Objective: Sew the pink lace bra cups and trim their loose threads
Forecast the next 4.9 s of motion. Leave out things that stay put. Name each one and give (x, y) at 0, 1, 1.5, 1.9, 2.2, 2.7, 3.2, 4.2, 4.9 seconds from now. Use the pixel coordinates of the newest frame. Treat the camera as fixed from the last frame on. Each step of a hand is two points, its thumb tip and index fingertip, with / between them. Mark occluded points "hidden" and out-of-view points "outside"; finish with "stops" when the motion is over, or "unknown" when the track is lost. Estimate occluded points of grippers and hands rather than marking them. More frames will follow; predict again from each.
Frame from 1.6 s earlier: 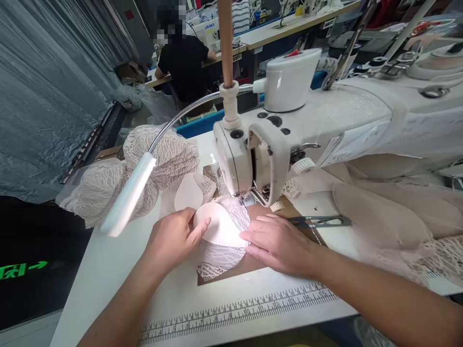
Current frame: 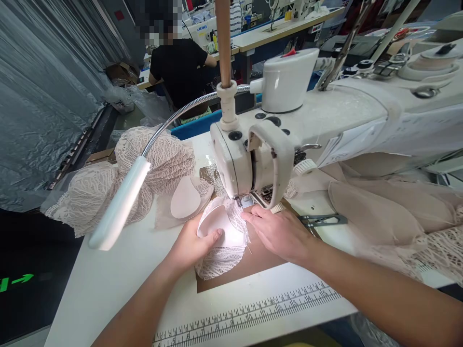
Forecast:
pink lace bra cup: (222, 236) (222, 228) (221, 224) (218, 219) (216, 218) (215, 202) (214, 199) (218, 206) (218, 207)
left hand: (225, 228)/(222, 203) (221, 223)/(215, 201) (221, 225)/(218, 209) (209, 250)/(207, 249) (205, 278)/(203, 289) (235, 228)/(245, 216) (241, 230)/(240, 210) (237, 231)/(233, 236) (239, 240)/(245, 234)
right hand: (257, 220)/(246, 219) (258, 219)/(244, 216) (257, 221)/(243, 219) (260, 217)/(245, 214) (256, 222)/(244, 221) (255, 222)/(244, 221) (258, 220)/(246, 215) (263, 235)/(250, 235) (262, 242)/(247, 241)

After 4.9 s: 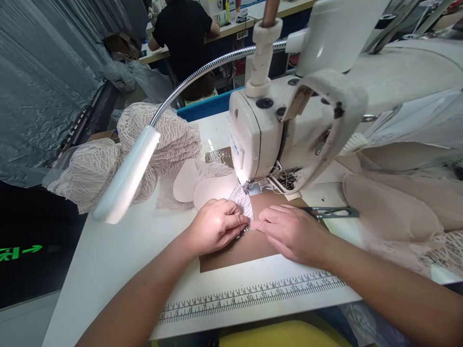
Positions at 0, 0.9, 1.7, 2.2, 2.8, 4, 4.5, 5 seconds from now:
pink lace bra cup: (224, 193) (221, 186) (219, 183) (216, 177) (233, 197) (225, 194) (221, 190) (221, 190)
left hand: (245, 226)/(251, 221) (244, 213)/(250, 202) (240, 212)/(250, 201) (234, 204)/(245, 194) (242, 222)/(239, 210) (236, 215)/(236, 221) (234, 203)/(227, 216) (245, 219)/(250, 210)
right hand: (268, 229)/(252, 228) (268, 226)/(256, 226) (267, 210)/(253, 207) (265, 205)/(251, 201) (267, 204)/(254, 200) (261, 209)/(247, 203) (254, 210)/(242, 208) (260, 222)/(265, 232)

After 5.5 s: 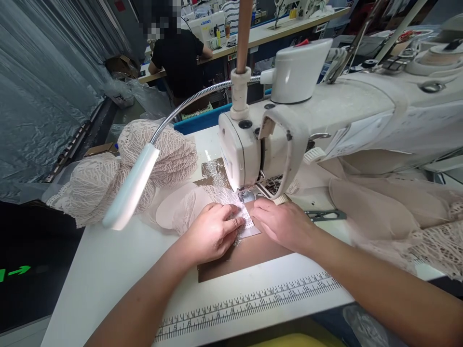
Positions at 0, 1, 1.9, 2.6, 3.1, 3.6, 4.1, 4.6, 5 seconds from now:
pink lace bra cup: (221, 199) (218, 199) (213, 193) (204, 190) (199, 187) (174, 198) (233, 253) (230, 257) (233, 275)
black thread snips: (323, 215) (323, 215) (323, 215) (323, 215) (323, 215) (309, 212) (297, 210) (273, 228) (247, 229)
left hand: (236, 231)/(246, 221) (232, 221)/(234, 227) (240, 224)/(242, 205) (227, 215)/(239, 205) (226, 211)/(232, 197) (212, 209)/(219, 204) (223, 236)/(220, 203) (224, 226)/(225, 220) (230, 234)/(237, 231)
right hand: (262, 214)/(258, 219) (256, 217)/(242, 207) (252, 222)/(256, 232) (249, 221)/(241, 215) (247, 220)/(239, 208) (278, 227)/(262, 216) (312, 215)/(299, 214) (278, 231)/(258, 219) (245, 228)/(229, 217)

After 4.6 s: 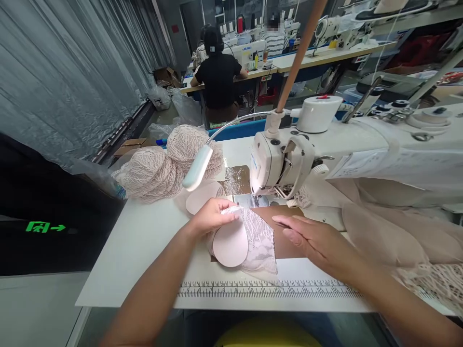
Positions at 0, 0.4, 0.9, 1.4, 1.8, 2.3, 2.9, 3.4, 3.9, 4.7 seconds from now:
pink lace bra cup: (243, 243) (241, 254) (245, 256) (248, 260) (249, 261) (251, 267) (255, 271) (267, 276) (309, 276) (298, 275)
pink lace bra cup: (200, 198) (200, 198) (200, 198) (200, 198) (200, 198) (200, 198) (200, 198) (211, 202) (215, 226) (223, 247)
black thread snips: (284, 226) (263, 221) (258, 224) (258, 226) (261, 227) (259, 228) (262, 222) (272, 219) (277, 243) (255, 222)
left hand: (243, 217)/(242, 215) (248, 222)/(252, 224) (253, 230)/(250, 236) (252, 232)/(246, 239) (253, 235)/(241, 241) (257, 238)/(243, 243) (237, 236)/(247, 220) (207, 208)/(207, 197) (222, 206)/(220, 205) (230, 224)/(234, 207)
right hand: (288, 230)/(272, 219) (260, 222)/(248, 212) (255, 225)/(244, 222) (254, 228)/(242, 223) (257, 230)/(247, 228) (252, 228)/(251, 233) (253, 233)/(253, 229) (267, 222)/(263, 219) (283, 244)/(284, 253) (245, 231)/(256, 232)

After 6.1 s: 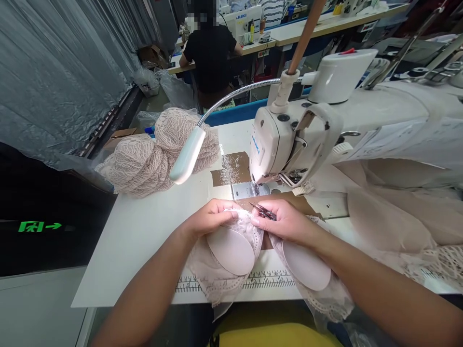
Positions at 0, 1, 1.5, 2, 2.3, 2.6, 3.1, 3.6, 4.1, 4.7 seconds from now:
pink lace bra cup: (228, 253) (233, 248) (237, 249) (240, 250) (242, 244) (246, 240) (250, 244) (250, 246) (248, 241) (250, 236)
black thread snips: (264, 212) (270, 223) (271, 255) (274, 229) (277, 219) (274, 225) (272, 214) (269, 216) (274, 212) (276, 207)
left hand: (240, 213)/(246, 219) (241, 216)/(230, 224) (240, 218)/(222, 232) (244, 220)/(230, 230) (248, 220)/(237, 219) (259, 220)/(256, 229) (261, 231)/(262, 236) (259, 234)/(262, 242) (252, 221)/(250, 228) (257, 220)/(251, 225)
right hand: (252, 220)/(260, 224) (256, 223)/(259, 229) (255, 240)/(263, 241) (261, 227)/(257, 227) (263, 217)/(264, 221) (261, 225)/(257, 227) (255, 218)/(255, 222) (259, 220)/(244, 209) (259, 217)/(271, 224) (262, 210)/(278, 219)

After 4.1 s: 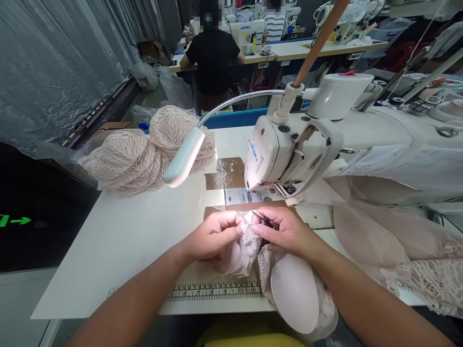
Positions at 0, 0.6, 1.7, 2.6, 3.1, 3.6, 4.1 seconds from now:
pink lace bra cup: (239, 249) (241, 244) (240, 245) (240, 244) (223, 256) (229, 261) (228, 264)
left hand: (244, 228)/(242, 236) (249, 228)/(243, 232) (248, 226)/(244, 235) (241, 221)/(243, 227) (239, 219)/(235, 223) (239, 217)/(236, 224) (242, 220)/(236, 230)
right hand: (251, 225)/(263, 232) (255, 217)/(270, 228) (253, 216)/(265, 228) (254, 216)/(257, 225) (247, 221)/(242, 208) (249, 216)/(264, 230) (255, 211)/(262, 224)

